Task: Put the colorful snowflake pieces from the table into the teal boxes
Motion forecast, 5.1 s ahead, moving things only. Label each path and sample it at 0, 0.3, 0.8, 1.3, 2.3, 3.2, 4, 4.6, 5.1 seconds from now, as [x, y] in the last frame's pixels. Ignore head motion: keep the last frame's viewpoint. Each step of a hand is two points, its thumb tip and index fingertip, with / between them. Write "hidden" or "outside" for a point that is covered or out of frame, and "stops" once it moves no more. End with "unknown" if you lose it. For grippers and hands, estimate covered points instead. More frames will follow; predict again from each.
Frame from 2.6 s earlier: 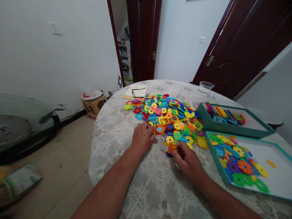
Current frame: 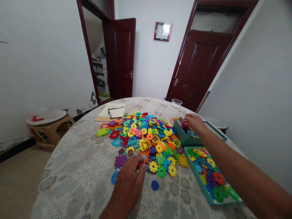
purple snowflake piece: [120, 161] [120, 161] [123, 162] [131, 164] [148, 169] [162, 176] [166, 166] [167, 171] [167, 171]
blue snowflake piece: [115, 178] hidden hidden hidden [145, 160] [140, 160] [158, 172] [160, 178] [160, 179]
orange snowflake piece: hidden hidden hidden hidden hidden hidden hidden [149, 160] [141, 154]
left hand: [143, 165]/[145, 163] [138, 161]/[139, 157] [127, 172]/[124, 157] [141, 170]/[140, 155] [146, 168]/[147, 158] [141, 166]/[142, 161] [153, 169]/[154, 172] [151, 168]/[151, 155] [140, 157]/[142, 150]

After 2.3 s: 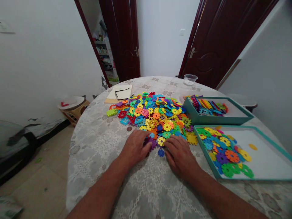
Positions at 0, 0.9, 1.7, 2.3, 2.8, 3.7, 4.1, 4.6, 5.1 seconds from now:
purple snowflake piece: [152, 144] [166, 150] [170, 142] [171, 146] [171, 147] hidden hidden hidden hidden
blue snowflake piece: [150, 136] [145, 136] [162, 146] [164, 151] [164, 152] [181, 140] [215, 105] hidden hidden
orange snowflake piece: hidden hidden hidden [153, 136] [145, 130] [171, 141] [207, 108] hidden hidden
red and orange snowflake stack: hidden hidden hidden hidden hidden hidden [151, 138] [152, 139] [159, 154]
left hand: [150, 143]/[152, 135] [146, 141]/[147, 137] [156, 144]/[157, 146] [156, 143]/[156, 132] [144, 133]/[146, 127] [158, 145]/[159, 136] [150, 142]/[150, 141] [153, 144]/[152, 144] [154, 141]/[154, 139]
right hand: [167, 151]/[163, 145] [167, 153]/[169, 155] [172, 146]/[171, 145] [169, 150]/[168, 149] [169, 151]/[169, 149] [177, 142]/[176, 138] [212, 107]/[211, 102] [182, 132]/[178, 125] [164, 152]/[159, 149]

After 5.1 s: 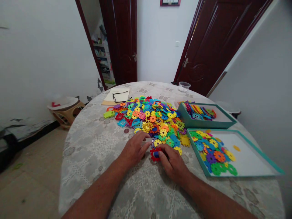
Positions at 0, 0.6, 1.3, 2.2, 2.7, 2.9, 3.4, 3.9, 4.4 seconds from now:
red and orange snowflake stack: [155, 155] [156, 158] [155, 157] [158, 144] [162, 147] [161, 149] [160, 150] [163, 147] [167, 146]
left hand: [150, 142]/[151, 141] [153, 135]/[153, 129] [145, 128]/[147, 126] [155, 148]/[158, 143] [154, 141]/[156, 134] [152, 136]/[153, 132] [151, 134]/[152, 133] [146, 132]/[148, 131] [146, 136]/[146, 133]
right hand: [160, 152]/[156, 150] [160, 154]/[155, 151] [159, 154]/[154, 150] [165, 147]/[161, 140] [163, 149]/[160, 139] [162, 151]/[159, 141] [162, 152]/[158, 143] [164, 147]/[162, 139] [169, 145]/[165, 139]

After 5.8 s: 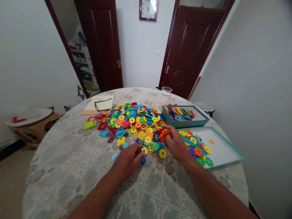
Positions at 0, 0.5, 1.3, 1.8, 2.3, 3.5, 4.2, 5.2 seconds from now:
red and orange snowflake stack: [165, 135] [179, 116] hidden hidden hidden hidden hidden hidden
dark purple snowflake piece: [139, 145] [138, 146] [137, 147] [138, 148] [138, 146] [131, 143] hidden hidden
red and yellow snowflake stack: hidden hidden hidden hidden hidden [142, 142] [134, 147] [137, 146]
left hand: [143, 154]/[144, 152] [141, 158]/[142, 150] [141, 158]/[141, 148] [142, 163]/[139, 153] [133, 154]/[141, 145] [133, 146]/[135, 145] [129, 147]/[135, 145] [131, 148]/[133, 145]
right hand: [166, 134]/[162, 127] [182, 114]/[183, 108] [153, 140]/[149, 130] [142, 144]/[139, 138] [153, 154]/[153, 154] [146, 148]/[140, 135] [150, 146]/[145, 142] [145, 142]/[144, 144]

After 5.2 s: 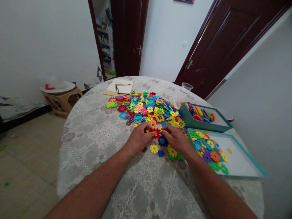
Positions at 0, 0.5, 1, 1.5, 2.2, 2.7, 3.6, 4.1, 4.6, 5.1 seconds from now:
red and yellow snowflake stack: [155, 133] [152, 130] [151, 127] [152, 129] [158, 133] [158, 132] [161, 130] [195, 112] hidden hidden
left hand: [150, 133]/[152, 131] [148, 132]/[151, 127] [148, 131]/[150, 122] [149, 131]/[151, 127] [155, 134]/[156, 132] [161, 135]/[159, 133] [159, 133]/[157, 130] [157, 150]/[159, 144] [158, 153]/[158, 145] [155, 149]/[157, 141]
right hand: [163, 131]/[161, 133] [165, 133]/[165, 135] [172, 127]/[171, 131] [173, 127]/[173, 130] [164, 128]/[164, 133] [165, 128]/[162, 125] [165, 130]/[162, 124] [200, 110]/[199, 107] [199, 115]/[197, 112] [162, 149]/[160, 139]

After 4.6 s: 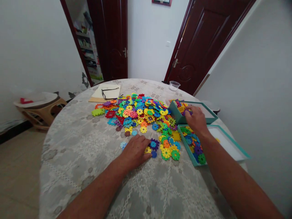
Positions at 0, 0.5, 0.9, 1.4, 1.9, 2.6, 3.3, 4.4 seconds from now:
dark purple snowflake piece: [154, 144] [153, 145] [153, 145] [155, 142] [158, 141] [158, 136] [177, 124] hidden
small yellow snowflake piece: [148, 150] [146, 148] [147, 149] [147, 145] [148, 145] [147, 145] [146, 142] [141, 136]
left hand: [151, 155]/[151, 147] [147, 151]/[149, 143] [147, 152]/[147, 148] [145, 148]/[148, 145] [145, 148]/[149, 145] [145, 148]/[148, 146] [144, 145]/[148, 140] [140, 137]/[140, 139]
right hand: [186, 112]/[184, 109] [155, 150]/[152, 140] [155, 149]/[153, 140] [156, 148]/[153, 136] [160, 138]/[156, 132] [159, 131]/[160, 132] [177, 118]/[180, 118] [155, 148]/[155, 136]

